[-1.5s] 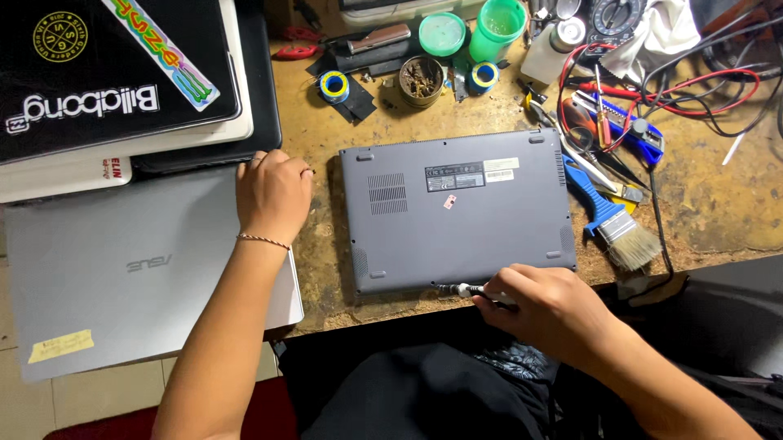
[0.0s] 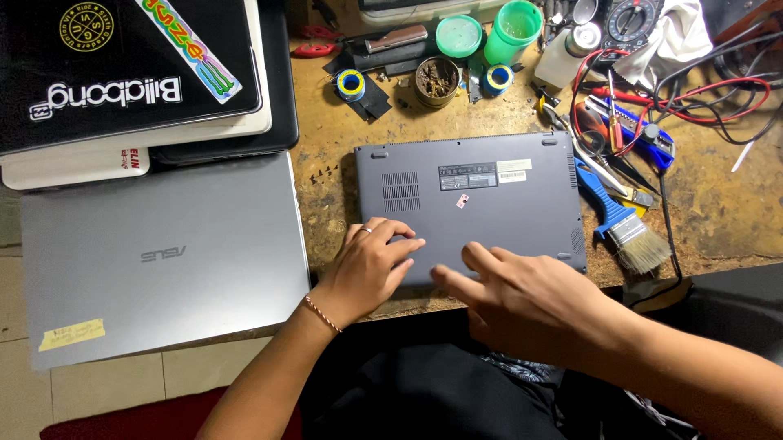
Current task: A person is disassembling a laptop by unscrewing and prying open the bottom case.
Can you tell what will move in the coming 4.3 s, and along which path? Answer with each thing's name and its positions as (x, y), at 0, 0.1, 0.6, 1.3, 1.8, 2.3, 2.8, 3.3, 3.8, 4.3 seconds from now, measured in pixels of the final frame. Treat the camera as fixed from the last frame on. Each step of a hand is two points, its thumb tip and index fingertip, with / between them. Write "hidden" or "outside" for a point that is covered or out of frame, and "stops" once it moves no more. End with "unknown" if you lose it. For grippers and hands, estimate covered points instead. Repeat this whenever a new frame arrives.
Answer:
black and silver screwdriver: hidden hidden hidden (466, 278) (422, 287) hidden hidden hidden hidden hidden
left hand: (407, 263)/(421, 245) (407, 265)/(420, 246) (433, 290)/(437, 266) (438, 280)/(437, 276) (350, 178)/(337, 193) (336, 162)/(340, 154) (320, 173)/(314, 182) (344, 167)/(343, 170) (316, 180)/(321, 165) (362, 291)/(356, 279)
right hand: (477, 308)/(446, 278) (484, 293)/(461, 285) (476, 299)/(461, 287) (486, 287)/(489, 280) (429, 296)/(439, 288) (393, 304)/(398, 300) (365, 322)/(380, 340) (382, 314)/(389, 328) (365, 293)/(379, 296) (375, 313)/(365, 283)

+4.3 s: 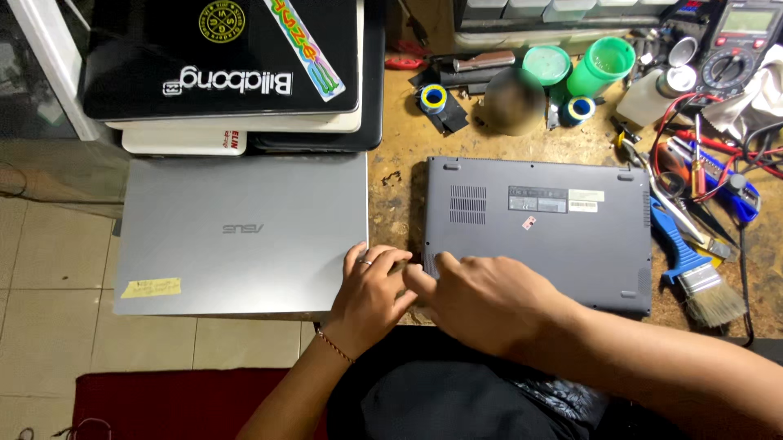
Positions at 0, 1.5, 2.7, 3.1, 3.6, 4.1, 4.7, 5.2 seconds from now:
black and silver screwdriver: hidden (440, 286) (446, 237) (435, 235) (432, 236) (429, 238) (421, 234) hidden
left hand: (415, 291)/(410, 279) (420, 292)/(418, 291) (421, 295)/(414, 292) (418, 297)/(412, 296) (418, 297)/(411, 292) (424, 254)/(417, 233) (421, 250)/(423, 233) (421, 246)/(418, 245)
right hand: (435, 312)/(428, 282) (453, 297)/(457, 287) (455, 240)/(454, 234) (452, 227)/(457, 239) (435, 239)/(439, 228) (432, 249)/(423, 220) (442, 226)/(429, 209) (461, 257)/(434, 234)

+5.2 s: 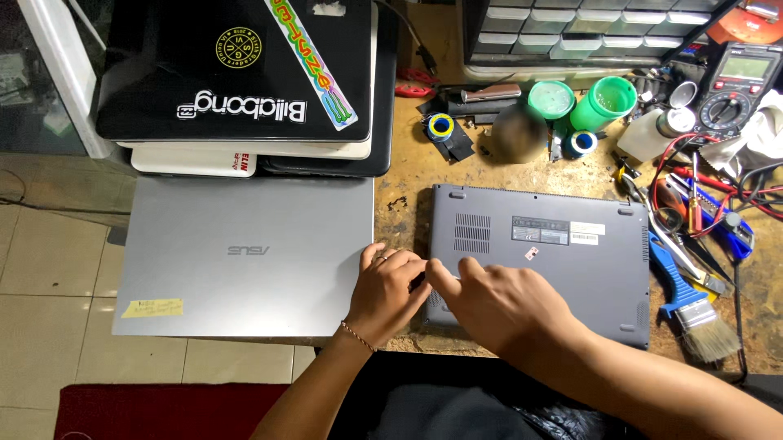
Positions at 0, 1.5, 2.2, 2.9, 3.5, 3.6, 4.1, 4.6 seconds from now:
black and silver screwdriver: hidden (526, 289) (467, 324) (689, 299) (593, 266) (591, 265) (575, 257) (560, 250)
left hand: (430, 276)/(427, 275) (396, 207)/(388, 216) (426, 327)/(425, 322) (398, 235)/(396, 242) outside (601, 433)/outside (522, 271)/(528, 254) (522, 270)/(524, 251)
right hand: (472, 292)/(446, 268) (527, 305)/(554, 296) (467, 331)/(495, 329) (697, 334)/(719, 334) (602, 269)/(616, 269) (603, 267)/(614, 261) (579, 260)/(597, 266) (595, 262)/(589, 272)

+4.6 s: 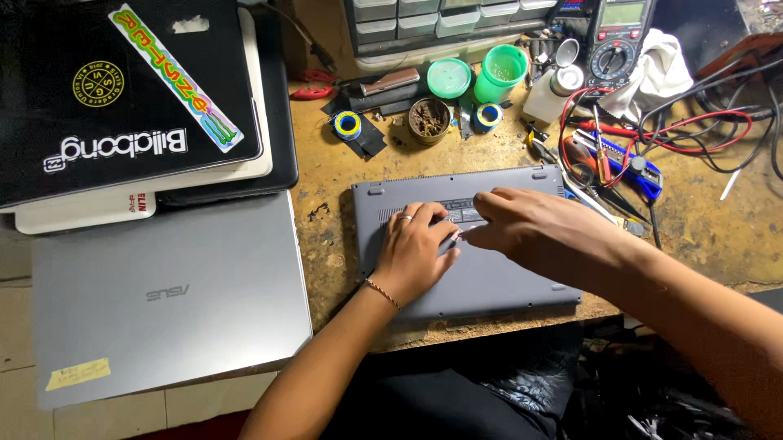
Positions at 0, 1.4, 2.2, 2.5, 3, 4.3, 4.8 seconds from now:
black and silver screwdriver: (471, 230) (483, 227) (505, 229) (501, 230) (484, 230) (501, 228) (653, 200)
left hand: (454, 252)/(454, 233) (458, 246)/(455, 230) (456, 243)/(457, 230) (456, 245)/(456, 230) (457, 244)/(455, 230) (457, 243)/(457, 232) (323, 210)/(322, 221)
right hand: (504, 236)/(500, 246) (491, 243)/(495, 212) (515, 233)/(526, 226) (506, 236)/(519, 227) (481, 238)/(497, 224) (516, 231)/(521, 222) (656, 231)/(672, 225)

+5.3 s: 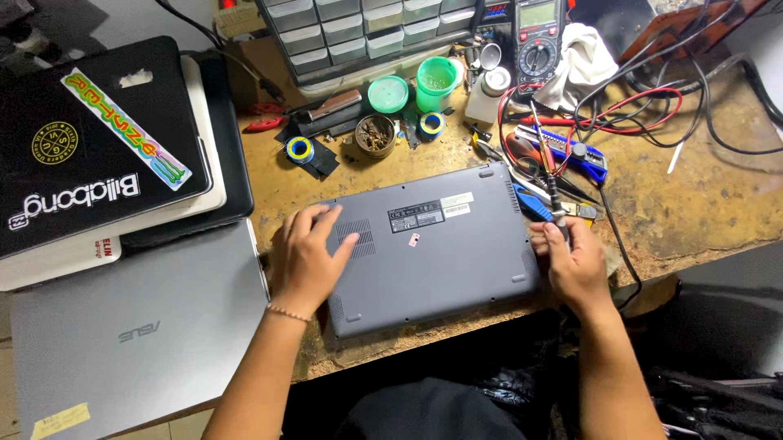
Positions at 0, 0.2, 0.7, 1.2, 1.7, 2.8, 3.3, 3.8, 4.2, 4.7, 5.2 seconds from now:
dark gray laptop: (425, 246) (425, 248) (418, 264) (381, 252) (372, 212) (402, 271) (429, 259) (404, 262) (429, 249) (407, 264) (402, 259)
black and silver screwdriver: (557, 208) (547, 201) (531, 229) (539, 235) hidden hidden hidden hidden (564, 266) stops
left hand: (353, 235)/(338, 210) (413, 228)/(379, 185) (415, 254)/(369, 218) (327, 262)/(289, 258) (318, 280)/(324, 244) (300, 286)/(253, 270) (286, 291)/(257, 270) (289, 299)/(258, 287) (356, 266)/(339, 272) (580, 246)/(546, 256) (571, 243)/(543, 252)
right hand: (547, 224)/(542, 226) (542, 216)/(543, 215) (534, 243)/(540, 232) (533, 240)/(542, 228) (475, 262)/(492, 222) (468, 276)/(451, 241) (434, 271)/(429, 213) (469, 279)/(442, 197) (591, 234)/(570, 228) (605, 250)/(588, 239) (601, 239)/(600, 236)

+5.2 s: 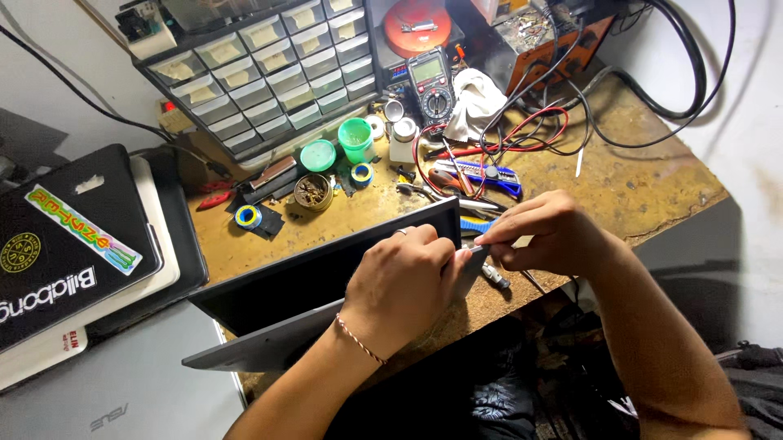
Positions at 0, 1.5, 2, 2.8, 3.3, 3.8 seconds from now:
dark gray laptop: (330, 299) (327, 287) (331, 296) (350, 298) (370, 332) (369, 324)
left hand: (457, 258)/(439, 270) (454, 237)/(437, 251) (454, 252)/(441, 262) (204, 369)/(214, 310) (247, 342)/(266, 313) (258, 324)/(274, 323)
right hand: (488, 249)/(483, 247) (451, 269)/(481, 242) (453, 285)/(489, 257) (448, 274)/(497, 247) (428, 246)/(452, 223) (401, 234)/(421, 226)

